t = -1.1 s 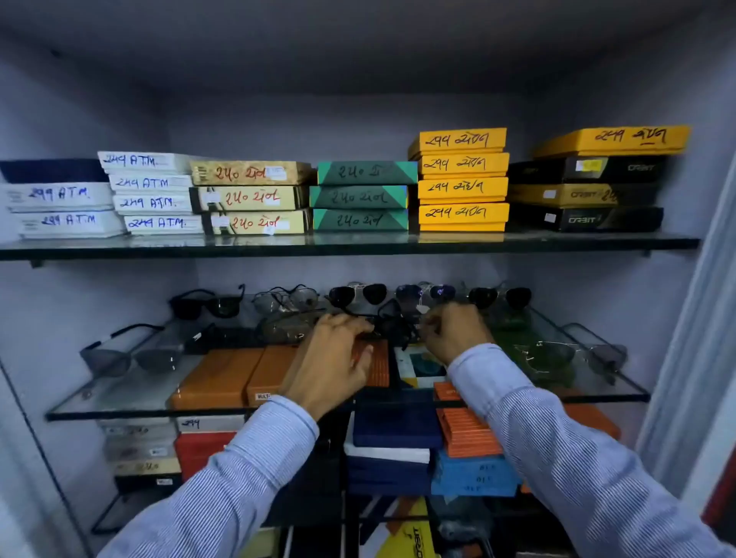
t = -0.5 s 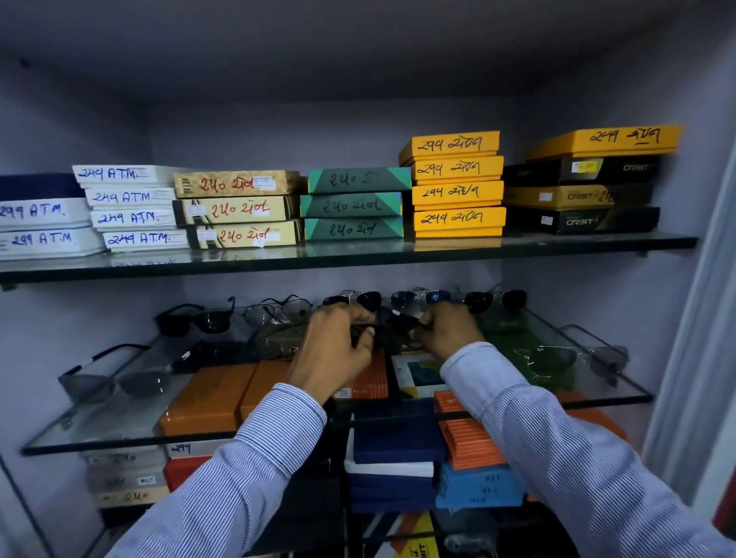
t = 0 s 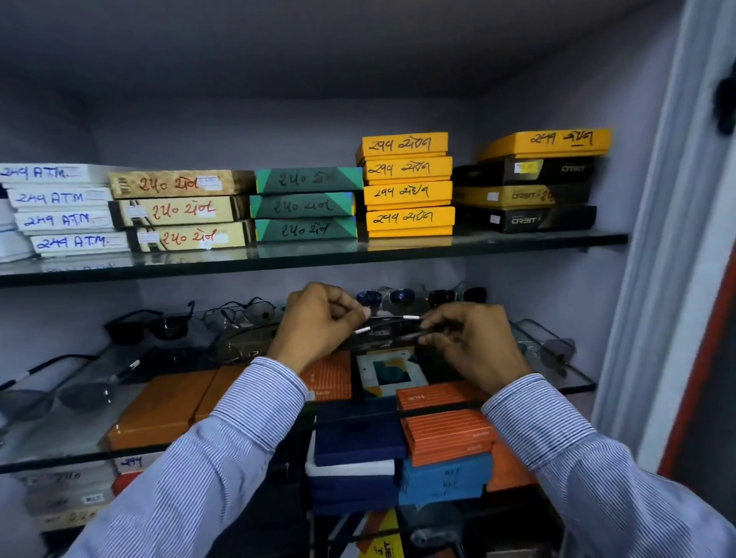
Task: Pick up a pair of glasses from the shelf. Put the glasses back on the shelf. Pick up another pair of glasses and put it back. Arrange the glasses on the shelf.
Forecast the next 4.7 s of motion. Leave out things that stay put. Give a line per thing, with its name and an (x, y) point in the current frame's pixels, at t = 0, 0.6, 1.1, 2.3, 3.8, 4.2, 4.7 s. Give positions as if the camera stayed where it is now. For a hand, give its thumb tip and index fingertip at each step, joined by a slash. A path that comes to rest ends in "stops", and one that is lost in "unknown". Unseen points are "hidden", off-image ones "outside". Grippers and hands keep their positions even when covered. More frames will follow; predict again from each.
black glasses with white temple accents: (393, 330) (409, 330) (413, 340) hidden (308, 361) stops
dark thick-framed sunglasses: hidden hidden hidden (294, 336) (304, 333) (312, 350) (313, 373)
left hand: (367, 312)/(359, 313) (380, 329)/(373, 331) (367, 333)/(372, 335) (257, 336)/(271, 335) (272, 327)/(272, 316) (289, 333)/(277, 320) (286, 354)/(273, 335)
right hand: (427, 342)/(422, 332) (437, 337)/(434, 329) (443, 324)/(465, 316) (313, 331)/(328, 308) (333, 317)/(339, 305) (348, 322)/(355, 322) (342, 345)/(362, 325)

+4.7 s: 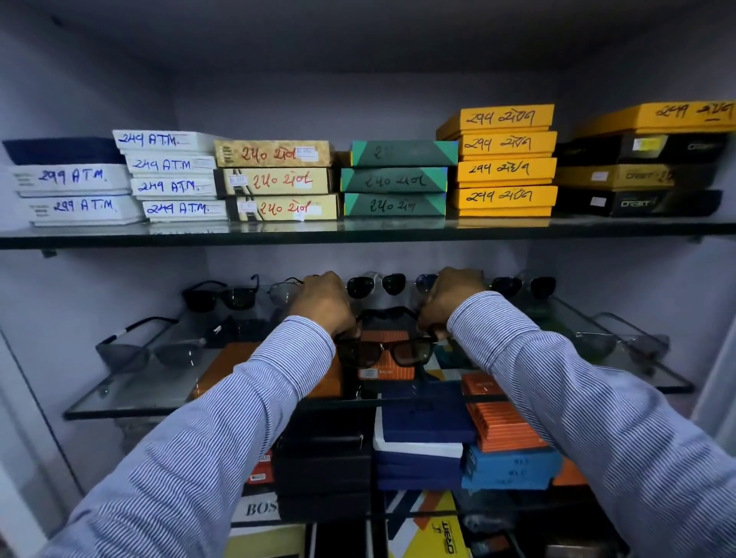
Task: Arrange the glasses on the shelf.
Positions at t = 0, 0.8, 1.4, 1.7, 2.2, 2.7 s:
dark thick-framed sunglasses: (385, 351) hidden hidden hidden (365, 352) (365, 352)
thin-framed brown-tinted glasses: hidden (297, 326) (293, 319) (298, 326) (276, 343) (277, 354)
left hand: (359, 331)/(345, 311) (267, 302)/(272, 297) (301, 318)/(308, 305) (288, 302)/(289, 293) (246, 312)/(243, 311) (251, 343)/(240, 324)
right hand: (417, 325)/(436, 307) (307, 307)/(329, 296) (312, 305)/(323, 296) (318, 303)/(325, 295) (324, 298)/(339, 296) (327, 324)/(342, 307)

